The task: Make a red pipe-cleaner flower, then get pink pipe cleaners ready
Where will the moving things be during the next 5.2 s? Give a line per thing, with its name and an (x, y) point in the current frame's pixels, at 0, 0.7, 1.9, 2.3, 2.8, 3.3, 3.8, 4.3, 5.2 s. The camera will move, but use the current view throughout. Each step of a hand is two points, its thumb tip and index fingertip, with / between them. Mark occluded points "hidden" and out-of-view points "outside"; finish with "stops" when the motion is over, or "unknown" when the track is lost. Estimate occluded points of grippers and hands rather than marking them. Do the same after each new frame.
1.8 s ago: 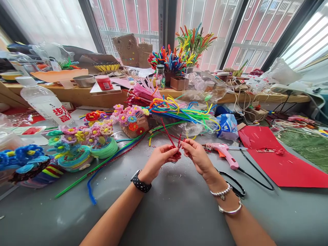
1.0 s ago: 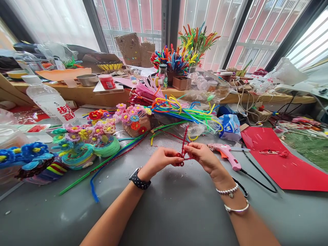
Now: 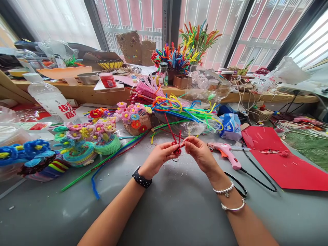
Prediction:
right hand: (186, 144)/(186, 142) (184, 146)/(181, 142) (183, 145)/(181, 148) (185, 148)/(179, 145) (182, 149)/(180, 150) (184, 146)/(184, 147) (185, 148)/(178, 146) stops

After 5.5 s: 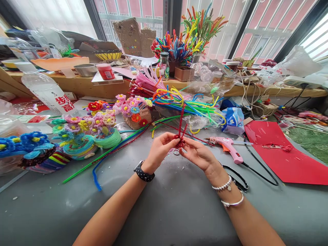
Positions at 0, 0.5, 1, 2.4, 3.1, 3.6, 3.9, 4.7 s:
left hand: (180, 140)/(179, 140) (181, 141)/(183, 140) (184, 144)/(179, 138) (180, 140)/(174, 136) stops
right hand: (184, 140)/(181, 138) (189, 135)/(189, 134) (185, 137)/(183, 135) (188, 137)/(186, 135) (187, 141)/(180, 137) (186, 142)/(178, 139) (188, 137)/(186, 131) (186, 136)/(183, 136)

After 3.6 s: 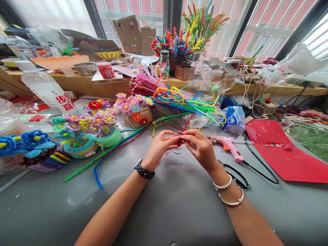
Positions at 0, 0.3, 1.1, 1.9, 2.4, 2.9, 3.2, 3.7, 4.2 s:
left hand: (179, 137)/(174, 135) (179, 138)/(175, 134) (180, 139)/(173, 134) (180, 139)/(172, 134) (177, 143)/(179, 141) (180, 140)/(173, 135) (180, 140)/(173, 135) (179, 138)/(171, 134) (181, 141)/(175, 135)
right hand: (187, 141)/(179, 138) (189, 135)/(186, 130) (186, 134)/(184, 135) (186, 139)/(183, 138) (184, 138)/(187, 142) (186, 141)/(181, 138) (186, 140)/(181, 139) (186, 139)/(184, 138) (187, 141)/(186, 139)

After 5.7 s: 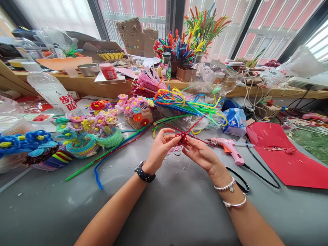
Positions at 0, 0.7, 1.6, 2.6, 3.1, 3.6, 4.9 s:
red pipe-cleaner flower: (182, 139) (178, 142) (179, 138) (179, 145) (179, 147) (164, 128) (160, 130)
small metal scissors: (177, 152) (177, 152) (177, 152) hidden hidden (178, 151) (182, 141)
left hand: (180, 138)/(174, 132) (178, 139)/(174, 129) (178, 136)/(174, 131) (183, 144)/(177, 148) (183, 146)/(181, 151) (164, 128)/(164, 133) (161, 126)/(162, 131)
right hand: (187, 139)/(185, 137) (185, 144)/(183, 149) (181, 141)/(179, 145) (184, 139)/(185, 148) (184, 138)/(184, 148) (180, 152)/(181, 149) (183, 148)/(185, 152)

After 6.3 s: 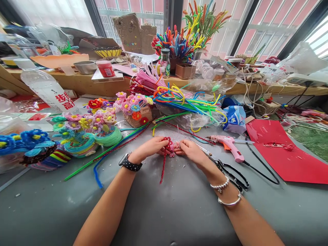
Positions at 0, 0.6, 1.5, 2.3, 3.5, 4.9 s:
red pipe-cleaner flower: (167, 144) (170, 141) (165, 140) (165, 140) (165, 140) (169, 131)
small metal scissors: (180, 140) (189, 135) (192, 135) (188, 133) (192, 133) (175, 143)
left hand: (171, 141)/(171, 147) (174, 140)/(174, 145) (167, 138)/(165, 144) (168, 138)/(165, 144) (167, 138)/(163, 144) (171, 131)/(169, 137)
right hand: (177, 142)/(177, 148) (187, 134)/(185, 139) (188, 135)/(187, 140) (187, 136)/(187, 140) (188, 134)/(187, 139) (170, 149)/(173, 156)

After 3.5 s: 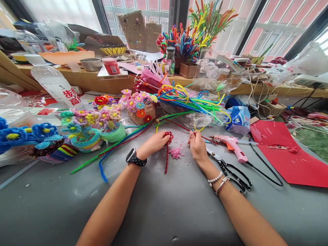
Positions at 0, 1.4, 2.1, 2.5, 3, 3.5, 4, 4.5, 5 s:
red pipe-cleaner flower: (168, 138) (174, 129) (172, 126) (174, 128) (174, 127) (176, 130) (175, 131) (174, 131) (180, 141)
small metal scissors: (195, 132) (179, 141) (182, 139) (180, 141) (184, 138) (182, 142) (184, 143) (185, 141) (190, 135)
left hand: (171, 136)/(166, 142) (176, 129)/(173, 135) (174, 127)/(172, 128) (175, 128)/(173, 131) (174, 127)/(174, 130) (177, 129)/(175, 133) (175, 129)/(175, 131) (175, 130)/(174, 131) (182, 141)/(180, 138)
right hand: (191, 133)/(190, 137) (174, 147)/(177, 154) (178, 145)/(183, 153) (177, 147)/(182, 154) (178, 143)/(182, 151) (175, 146)/(185, 152) (177, 149)/(187, 152) (181, 145)/(191, 152) (183, 140)/(184, 145)

